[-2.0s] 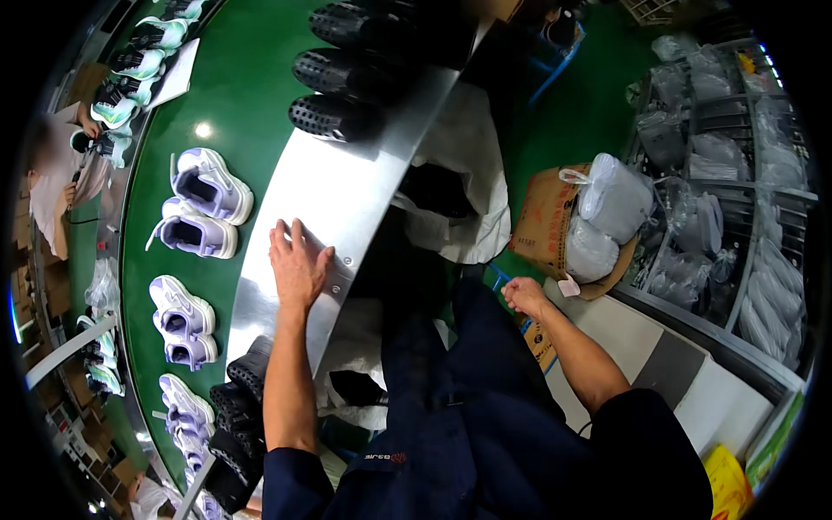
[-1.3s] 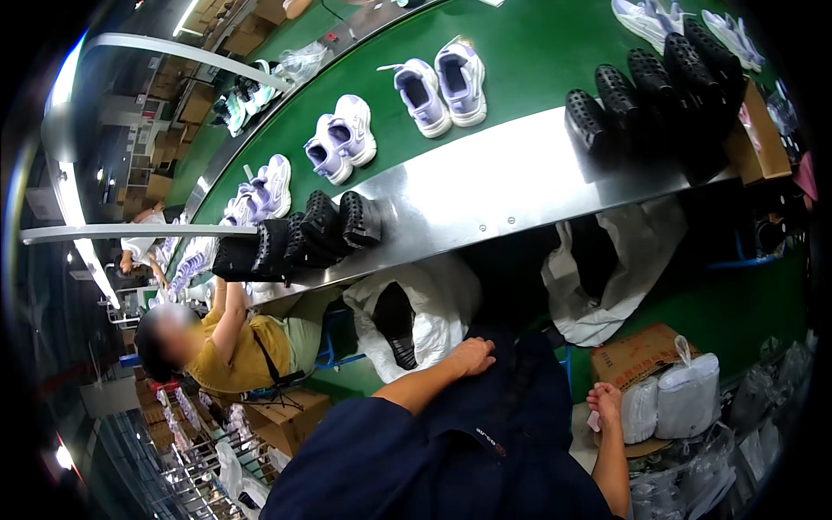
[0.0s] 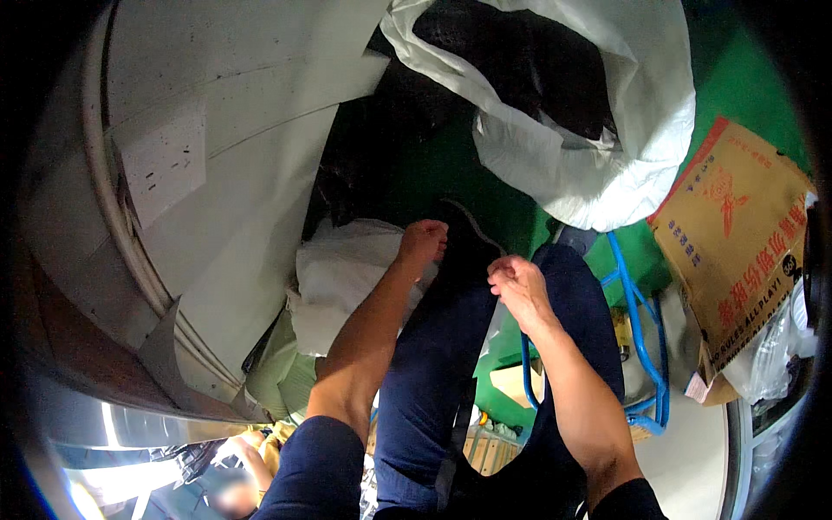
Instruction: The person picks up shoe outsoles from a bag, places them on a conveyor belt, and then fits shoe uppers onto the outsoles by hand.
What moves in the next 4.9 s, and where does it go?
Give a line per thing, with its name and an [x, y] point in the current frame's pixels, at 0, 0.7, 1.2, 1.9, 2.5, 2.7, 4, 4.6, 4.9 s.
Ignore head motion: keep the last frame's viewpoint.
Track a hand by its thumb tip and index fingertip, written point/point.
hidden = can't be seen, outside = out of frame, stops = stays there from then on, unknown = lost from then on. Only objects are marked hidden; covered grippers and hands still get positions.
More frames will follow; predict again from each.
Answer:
stack of black perforated shoe inserts: hidden [341, 192] [341, 192] [341, 192] [341, 192] [341, 192] [393, 327] outside outside
left hand: [445, 227]/[447, 228] [425, 121]/[417, 125] [427, 174]/[430, 182] [331, 210]/[330, 214] [347, 197]/[346, 200] [350, 197]/[350, 195] [377, 347]/[410, 317] outside outside
right hand: [492, 271]/[490, 273] [490, 265]/[485, 261] [489, 269]/[482, 261] [489, 276]/[485, 269] [489, 287]/[486, 275] [482, 280]/[486, 275] [450, 321]/[456, 284] outside outside

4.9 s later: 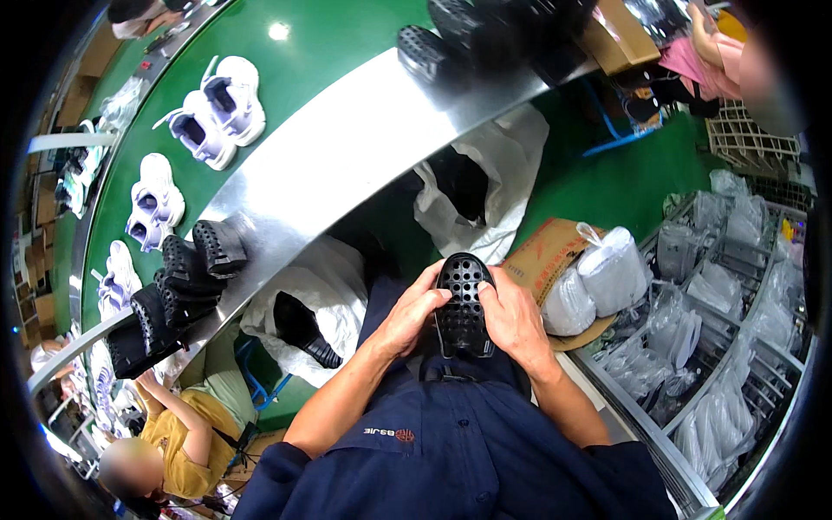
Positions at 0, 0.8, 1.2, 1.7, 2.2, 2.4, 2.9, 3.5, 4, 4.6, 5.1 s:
stack of black perforated shoe inserts: [464, 303] [359, 266] [361, 253] [266, 280] [148, 322] [157, 306] [173, 297] [180, 290] stops
left hand: [449, 292]/[459, 264] [345, 261]/[364, 220] [347, 252]/[358, 215] [283, 327]/[295, 272] [179, 310]/[152, 346] [188, 297]/[160, 331] [210, 294]/[181, 325] [221, 291]/[192, 315] [400, 351]/[402, 349] [416, 347]/[417, 348] [417, 318]/[406, 321]
right hand: [487, 285]/[487, 273] [388, 242]/[398, 222] [386, 225]/[389, 207] [286, 245]/[271, 216] [271, 227]/[273, 219] [289, 217]/[291, 214] [222, 261]/[214, 242] [169, 306]/[146, 297] [416, 237]/[418, 236] [366, 271]/[364, 260] [304, 313]/[304, 294]

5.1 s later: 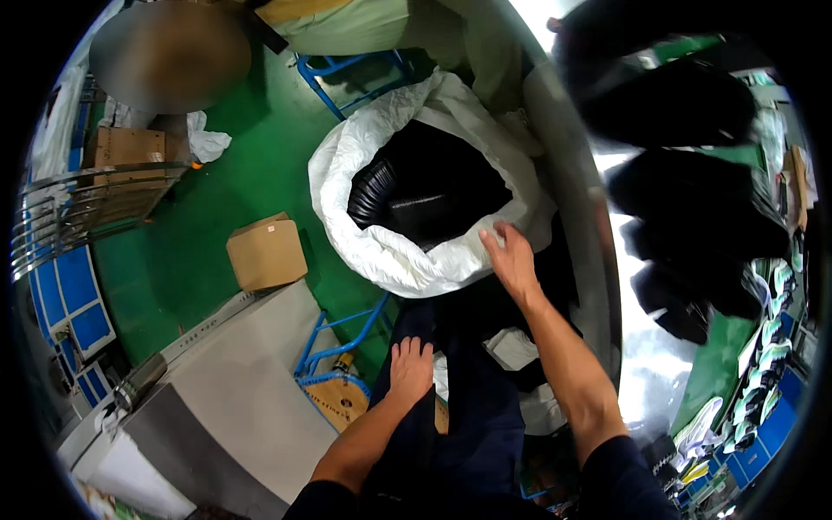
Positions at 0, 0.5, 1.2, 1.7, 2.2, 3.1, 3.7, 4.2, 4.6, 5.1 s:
stack of black perforated shoe inserts: hidden hidden [460, 258] [538, 346] [724, 387] [731, 101] [747, 108] stops
left hand: [431, 362]/[427, 346] [417, 360]/[414, 347] [438, 307]/[443, 265] [514, 410]/[520, 306] [619, 412]/[703, 332] [685, 141]/[682, 34] [451, 258]/[437, 257] [373, 263]/[369, 259] [509, 321]/[499, 315] [545, 390]/[542, 378]
right hand: [483, 231]/[497, 224] [470, 161]/[486, 160] [459, 286]/[444, 287] [524, 370]/[509, 374] [744, 379]/[739, 317] [638, 406]/[631, 386] [555, 443]/[555, 436] [508, 444]/[499, 447] [588, 472]/[579, 473] [638, 512]/outside

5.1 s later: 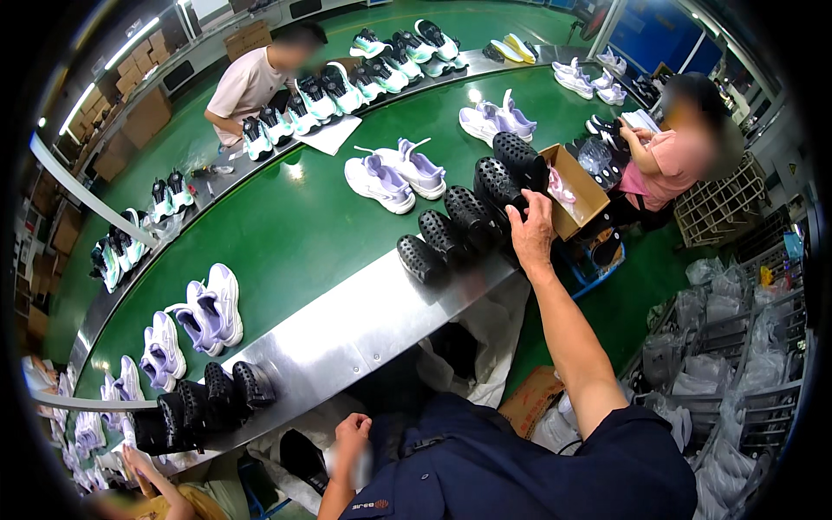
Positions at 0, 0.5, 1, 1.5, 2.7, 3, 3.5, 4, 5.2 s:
white and lavender sneaker: [378, 183] [378, 183] [388, 190] [318, 271] [312, 319] stops
white and lavender sneaker: [415, 172] [415, 172] [413, 171] [353, 257] [370, 316] [365, 308] [372, 305] [372, 304] [370, 296]
black perforated shoe insert: hidden hidden hidden hidden hidden [497, 179] [502, 180] [397, 313] [387, 309]
left hand: [369, 421]/[367, 420] [351, 350]/[337, 333] [369, 350]/[350, 330] [349, 344]/[332, 328] [352, 278]/[350, 287] [359, 291]/[357, 305] [360, 289]/[363, 301] [374, 287]/[374, 300] [376, 320]/[354, 306]
right hand: [509, 209]/[522, 193] [417, 231]/[425, 216] [412, 186]/[425, 179] [356, 265]/[364, 254] [385, 301]/[395, 301] [394, 306]/[403, 297] [506, 197]/[529, 193] [404, 319]/[428, 326] [396, 312]/[406, 301]

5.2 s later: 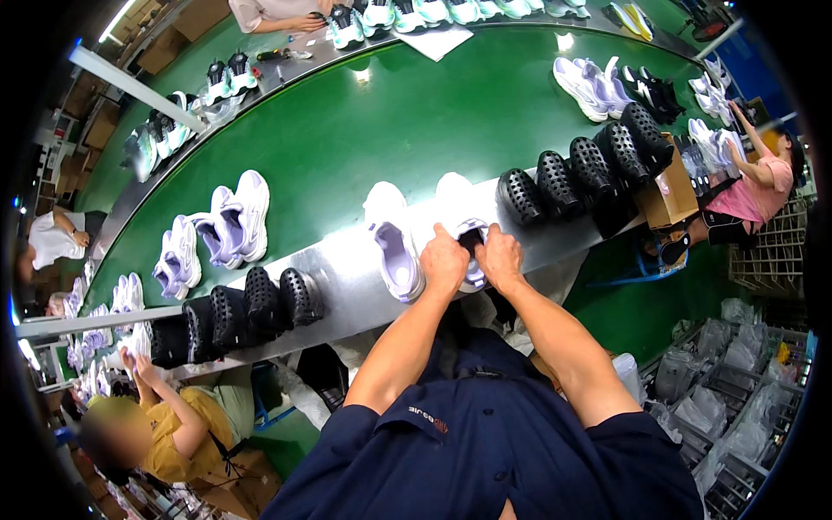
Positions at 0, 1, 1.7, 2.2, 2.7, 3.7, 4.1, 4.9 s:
white and lavender sneaker: [394, 242] [394, 242] [394, 242] [394, 242] [401, 226] [403, 235] [396, 236] [389, 238]
white and lavender sneaker: [462, 224] [436, 230] stops
black perforated shoe insert: hidden [192, 332] [168, 320] [395, 313] [429, 274] [410, 249] [407, 250] hidden
left hand: [456, 250]/[435, 228] [232, 329]/[206, 335] [197, 346]/[179, 349] [391, 274]/[387, 253] [401, 231]/[383, 214] [397, 262]/[385, 228] [396, 256]/[388, 248] [414, 270]/[412, 264]
right hand: [478, 247]/[491, 237] [445, 267]/[454, 261] [402, 273]/[408, 263] [399, 322]/[408, 319] [445, 294]/[467, 288] [416, 259]/[433, 251] [419, 257]/[432, 254] [419, 264]/[424, 260]

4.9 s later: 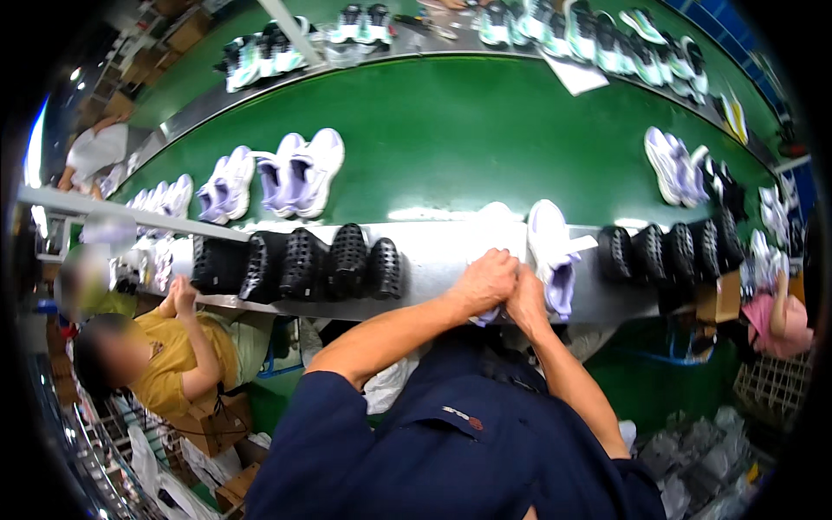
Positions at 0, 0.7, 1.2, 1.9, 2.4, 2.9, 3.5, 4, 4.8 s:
white and lavender sneaker: [494, 247] [489, 271] [487, 302] [476, 317] [460, 257] [466, 247] [474, 255] [481, 295] [488, 325]
left hand: [505, 286]/[505, 279] [473, 304]/[458, 275] [433, 313]/[452, 270] [438, 316]/[476, 283] [456, 294]/[448, 287] [475, 278]/[478, 269] [470, 299]/[441, 271] [441, 316]/[445, 260] [455, 318]/[484, 285]
right hand: [508, 281]/[514, 278] [492, 297]/[502, 288] [512, 322]/[514, 317] [488, 323]/[498, 320] [484, 293]/[500, 287] [476, 287]/[485, 292] [477, 299]/[473, 295] [488, 316]/[484, 300] [495, 364]/[501, 356]

